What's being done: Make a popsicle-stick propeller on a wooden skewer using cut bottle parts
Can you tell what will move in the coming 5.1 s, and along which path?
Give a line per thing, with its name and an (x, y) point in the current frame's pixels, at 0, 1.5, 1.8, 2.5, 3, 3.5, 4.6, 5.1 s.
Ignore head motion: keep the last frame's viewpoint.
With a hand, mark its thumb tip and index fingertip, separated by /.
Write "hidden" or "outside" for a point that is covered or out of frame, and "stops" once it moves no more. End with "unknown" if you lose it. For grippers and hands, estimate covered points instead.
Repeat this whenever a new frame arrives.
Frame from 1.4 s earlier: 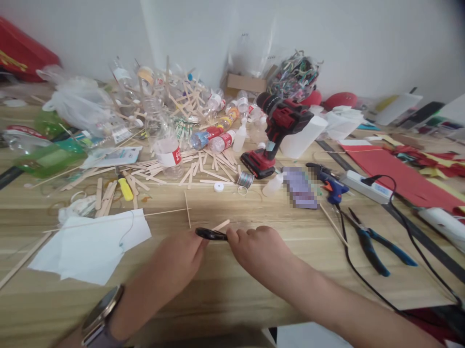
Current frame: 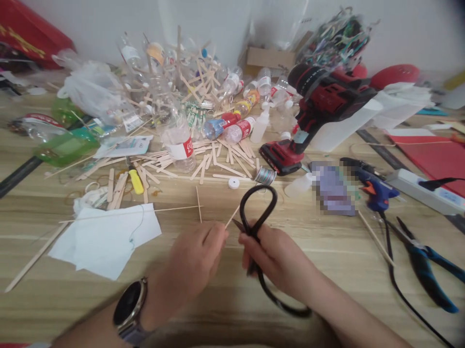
black scissors: (251, 233) (250, 236) (251, 236) (252, 235) (252, 234) (247, 241) (249, 243) (247, 239)
left hand: (223, 236)/(226, 245) (221, 235)/(228, 243) (222, 238)/(230, 238) (223, 237)/(227, 242) (223, 236)/(231, 232) (229, 227)/(230, 231) (229, 232)/(219, 259) (228, 230)/(219, 258)
right hand: (239, 232)/(241, 247) (236, 234)/(236, 250) (237, 235)/(237, 251) (235, 234)/(241, 265) (239, 234)/(244, 256) (238, 239)/(233, 233) (238, 239)/(237, 238) (238, 238)/(238, 237)

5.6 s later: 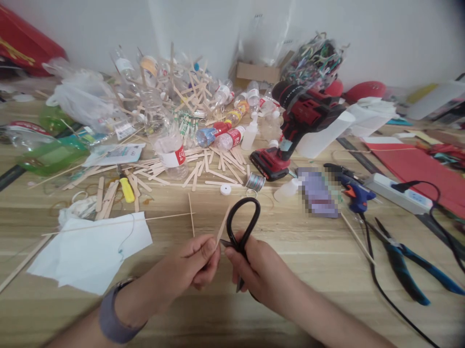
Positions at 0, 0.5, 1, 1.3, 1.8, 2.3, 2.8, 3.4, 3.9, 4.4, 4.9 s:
right hand: (227, 243)/(226, 245) (227, 244)/(228, 246) (227, 243)/(226, 246) (229, 242)/(231, 244) (238, 237)/(234, 249) (228, 246)/(228, 254) stops

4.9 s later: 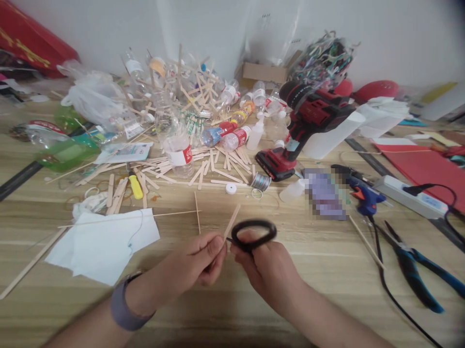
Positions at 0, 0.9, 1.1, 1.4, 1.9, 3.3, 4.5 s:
black scissors: (246, 246) (257, 251) (271, 234) (257, 235) (248, 239) (243, 237) (246, 243)
wooden popsicle stick: (228, 230) (226, 241) (177, 193) (220, 220) (224, 226) (226, 221) hidden
left hand: (226, 237)/(218, 264) (213, 240)/(203, 271) (195, 208)/(187, 233) (218, 229)/(224, 239) (220, 237)/(224, 247) (216, 244)/(222, 250) unknown
right hand: (235, 242)/(234, 250) (242, 250)/(235, 253) (255, 234)/(253, 248) (246, 235)/(246, 246) (239, 239)/(242, 255) (237, 238)/(237, 250) (233, 243)/(233, 264)

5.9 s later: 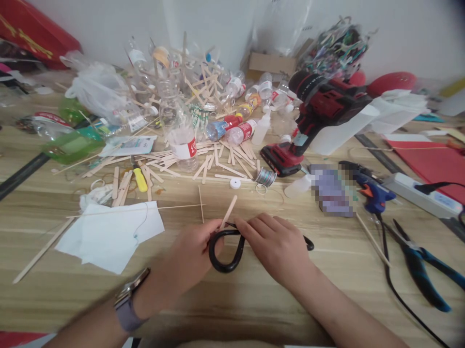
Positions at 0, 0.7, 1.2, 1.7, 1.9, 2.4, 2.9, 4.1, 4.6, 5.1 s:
black scissors: (238, 239) (250, 242) (251, 241) (246, 240) (252, 240) (261, 250) (244, 243) (248, 249) (247, 242) (247, 243)
wooden popsicle stick: (225, 219) (231, 218) (233, 219) (233, 218) (233, 217) (236, 217) (234, 218) (228, 217) (231, 218) (232, 220)
left hand: (222, 233)/(231, 234) (221, 239)/(232, 221) (226, 238)/(236, 221) unknown
right hand: (246, 227)/(237, 224) (230, 233)/(232, 256) (231, 235)/(235, 254) (236, 236)/(232, 246) (231, 235)/(230, 251) (239, 229)/(233, 249) (242, 239)/(234, 245) (248, 236)/(235, 232) (252, 228)/(240, 225) (256, 229)/(240, 227)

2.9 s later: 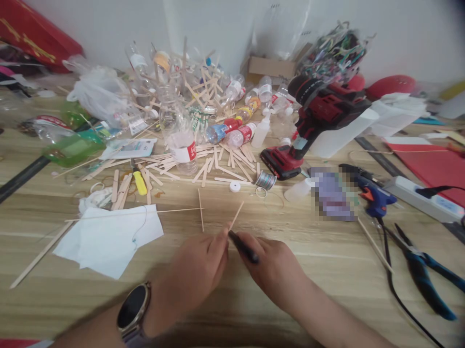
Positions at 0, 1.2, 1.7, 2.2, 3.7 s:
black scissors: (243, 247) (247, 254) (247, 247) (246, 248) (255, 246)
left hand: (224, 246)/(236, 232) (224, 230)/(234, 234) (225, 236)/(234, 242) (224, 245)/(234, 242) (219, 241)/(232, 221)
right hand: (242, 243)/(233, 249) (248, 241)/(235, 236) (252, 232)/(240, 230) (255, 234)/(240, 231) (240, 246)/(241, 262)

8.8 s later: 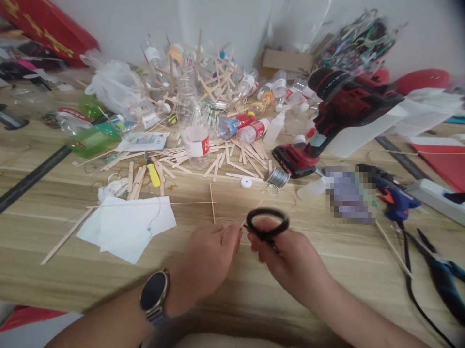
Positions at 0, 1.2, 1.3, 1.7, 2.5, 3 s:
black scissors: (265, 236) (264, 236) (267, 234) (265, 237) (258, 246) (258, 246)
wooden popsicle stick: (243, 224) (241, 221) (242, 222) (242, 221) (251, 233) (269, 218)
wooden skewer with crosspiece: (184, 202) (184, 202) (184, 202) (184, 202) (184, 202) (227, 199)
left hand: (236, 234)/(239, 238) (238, 231)/(240, 250) (238, 230)/(240, 249) (235, 227)/(236, 245) (224, 211)/(226, 224) (215, 205)/(218, 210)
right hand: (254, 233)/(250, 241) (248, 231)/(253, 247) (249, 230)/(254, 247) (253, 229)/(259, 244) (259, 231)/(245, 227) (271, 220)/(248, 226)

